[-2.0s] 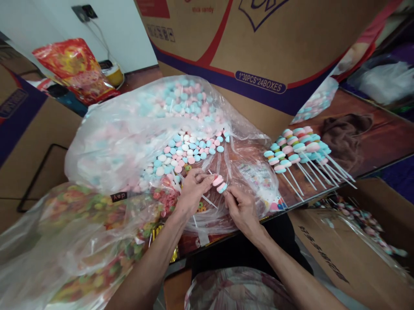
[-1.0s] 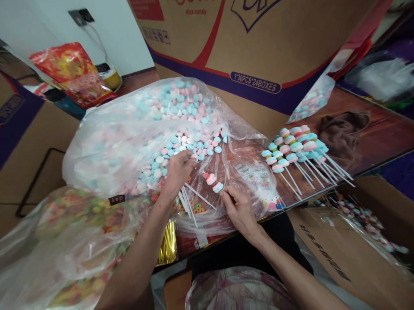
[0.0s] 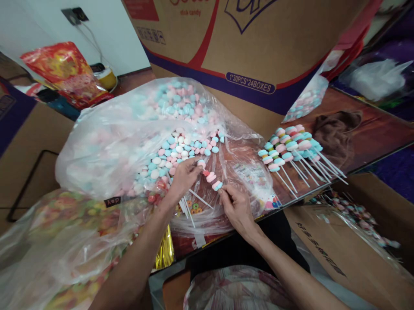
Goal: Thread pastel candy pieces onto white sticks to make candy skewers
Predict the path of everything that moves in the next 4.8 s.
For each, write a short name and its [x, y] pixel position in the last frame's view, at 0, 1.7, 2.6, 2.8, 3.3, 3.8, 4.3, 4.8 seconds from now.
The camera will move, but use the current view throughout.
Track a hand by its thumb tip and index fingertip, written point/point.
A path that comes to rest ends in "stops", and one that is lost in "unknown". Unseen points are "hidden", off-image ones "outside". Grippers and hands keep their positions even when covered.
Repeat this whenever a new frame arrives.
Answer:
pale pink candy piece: [201, 164] [211, 169] hidden hidden hidden hidden hidden hidden
white skewer stick: hidden hidden [200, 196] [200, 196] [191, 191] [226, 188] [222, 184] [221, 183]
right hand: [222, 190]/[221, 199] [223, 189]/[220, 198] [292, 171]/[287, 168] [248, 188]/[242, 187] [202, 198]/[197, 202] [228, 195]/[232, 197] [229, 195]/[232, 197] [227, 191]/[228, 196]

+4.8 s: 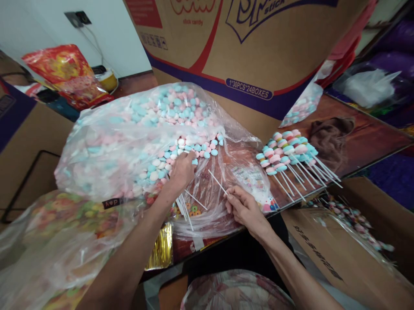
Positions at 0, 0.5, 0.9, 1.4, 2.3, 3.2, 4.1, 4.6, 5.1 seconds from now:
blue candy piece: [195, 161] [199, 170] [201, 169] [200, 171] [216, 188] [216, 181] [218, 191] [219, 182] [219, 183]
left hand: [193, 164]/[197, 158] [205, 170]/[203, 168] [203, 172]/[203, 167] [203, 173]/[202, 168] [209, 189]/[216, 182] [207, 174]/[209, 175] [218, 189]/[214, 192] [191, 160]/[193, 156] [192, 165]/[195, 163]
right hand: [226, 194]/[227, 198] [221, 195]/[226, 205] [220, 194]/[219, 200] [219, 196]/[218, 203] [219, 191]/[223, 204] [222, 193]/[216, 187] [221, 192]/[225, 206] [224, 186]/[227, 199] [223, 187]/[225, 198]

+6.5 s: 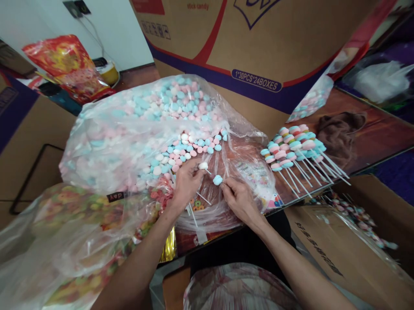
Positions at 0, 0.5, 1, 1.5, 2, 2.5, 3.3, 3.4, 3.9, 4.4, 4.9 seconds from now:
white candy piece: [203, 165] [210, 170] [212, 172] [209, 172] [209, 171] [205, 169] [203, 171] [203, 171] [202, 172] [210, 176] [209, 169]
green candy ring: hidden [188, 168] [188, 168] [188, 168] [194, 167] [195, 168] [193, 164] [193, 164] [198, 168] [208, 171] [207, 162]
left hand: [204, 169]/[206, 162] [207, 173]/[213, 167] [206, 174]/[213, 168] [187, 167]/[191, 169] [189, 167]/[192, 169] [190, 169]/[197, 167] [197, 164]/[194, 161] [197, 164]/[194, 161] [200, 166]/[196, 164] [211, 171]/[204, 170] [190, 153]/[196, 152]
right hand: [223, 185]/[226, 194] [224, 185]/[226, 195] [224, 182]/[226, 193] [223, 184]/[224, 195] [222, 184]/[223, 195] [222, 185]/[215, 185] [220, 185]/[213, 182] [220, 185]/[213, 183] [220, 185]/[216, 188] [222, 184]/[222, 193] [224, 182]/[222, 189]

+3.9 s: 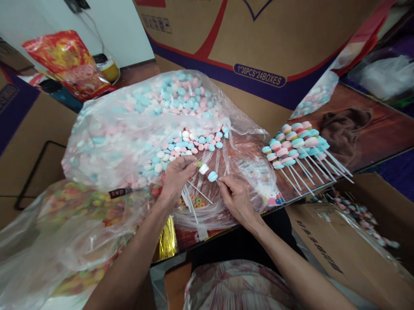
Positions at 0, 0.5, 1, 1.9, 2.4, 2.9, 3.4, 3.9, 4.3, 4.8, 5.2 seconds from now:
white skewer stick: [212, 176] [215, 176] [216, 171] [218, 170] [216, 173] [217, 172] [216, 172] [217, 172] [218, 171] [220, 169] [268, 155]
blue candy piece: [212, 177] [217, 178] [218, 174] [220, 173] [219, 174] [219, 174] [219, 174] [219, 175] [220, 174] [222, 171] [272, 158]
white candy piece: [203, 169] [211, 173] [210, 166] [213, 164] [210, 167] [211, 166] [211, 166] [211, 166] [214, 166] [216, 164] [262, 150]
green candy ring: [199, 164] [209, 167] [209, 158] [211, 158] [206, 163] [207, 161] [206, 161] [207, 161] [212, 161] [231, 155] [276, 140]
pink candy piece: hidden hidden hidden [202, 150] [198, 155] [202, 155] [202, 156] [205, 157] [210, 160] [213, 157] [255, 142]
left hand: [201, 163]/[197, 161] [212, 168]/[205, 168] [191, 151]/[197, 149] [201, 154]/[204, 150] [204, 154]/[201, 153] [203, 152]/[202, 153] [203, 153]/[202, 153] [205, 157]/[207, 156] [211, 160]/[213, 158] [215, 157]/[213, 153] [223, 153]/[219, 146]
right hand: [221, 182]/[216, 186] [223, 182]/[223, 191] [226, 179]/[223, 186] [227, 178]/[224, 185] [225, 180]/[222, 186] [226, 179]/[223, 185] [226, 179]/[223, 186] [226, 180]/[224, 187] [226, 179]/[224, 187] [229, 176]/[225, 184] [280, 166]/[271, 172]

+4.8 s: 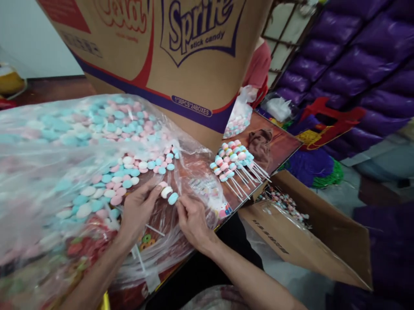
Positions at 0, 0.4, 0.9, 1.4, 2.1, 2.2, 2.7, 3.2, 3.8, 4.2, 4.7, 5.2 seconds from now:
white skewer stick: [171, 196] [212, 174] hidden hidden hidden hidden hidden hidden hidden hidden hidden hidden
blue candy piece: [173, 198] [216, 177] hidden hidden hidden hidden hidden hidden hidden hidden hidden hidden
white candy piece: [166, 192] [207, 171] hidden hidden hidden hidden hidden hidden hidden hidden hidden hidden
green candy ring: [164, 189] [204, 167] hidden hidden hidden hidden hidden hidden hidden hidden hidden hidden
pink candy piece: [162, 185] [201, 164] hidden hidden hidden hidden hidden hidden hidden hidden hidden hidden
white skewer stick: [155, 230] [155, 230] [155, 230] [150, 217] [181, 203] [181, 203] [186, 197] [187, 197] [188, 197] [177, 203] stops
blue and pink candy piece: hidden hidden hidden hidden hidden [167, 169] [168, 190] [170, 190] [169, 193] [156, 188] [158, 190] [166, 192]
left hand: [163, 185]/[163, 179] [168, 181]/[167, 172] [134, 195]/[138, 188] [146, 180]/[153, 182] [164, 171]/[167, 173] [167, 172]/[171, 173] [172, 188]/[170, 191] [175, 188]/[171, 192] [170, 195]/[171, 192] [163, 189]/[161, 183] [162, 192]/[161, 185] [169, 194]/[170, 189]
right hand: [181, 201]/[178, 212] [222, 183]/[217, 190] [212, 194]/[209, 191] [170, 223]/[160, 222] [191, 207]/[189, 213] [190, 208]/[189, 213] [197, 204]/[192, 209] [198, 204]/[192, 208] [198, 205]/[192, 207] [188, 211]/[186, 220] [186, 211]/[177, 210] [185, 211]/[179, 212]

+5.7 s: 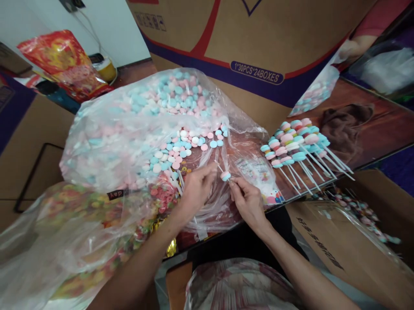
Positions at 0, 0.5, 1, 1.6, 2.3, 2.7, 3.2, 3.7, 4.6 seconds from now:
white skewer stick: [226, 177] [220, 179] [216, 179] [217, 179] [223, 179] [224, 175] stops
blue and pink candy piece: [225, 176] [220, 180] [217, 180] [217, 179] [223, 179] [224, 176] stops
orange candy ring: hidden [194, 167] [202, 169] [206, 165] [219, 175] [220, 170] stops
pink candy piece: hidden hidden hidden hidden hidden hidden [212, 143] [213, 147] [215, 157]
left hand: [214, 173]/[221, 170] [196, 168]/[200, 169] [205, 164]/[206, 165] [206, 165]/[203, 160] [220, 171]/[216, 166] [203, 144]/[208, 145] [210, 143]/[213, 139] [212, 149]/[215, 146] [213, 161]/[218, 154]

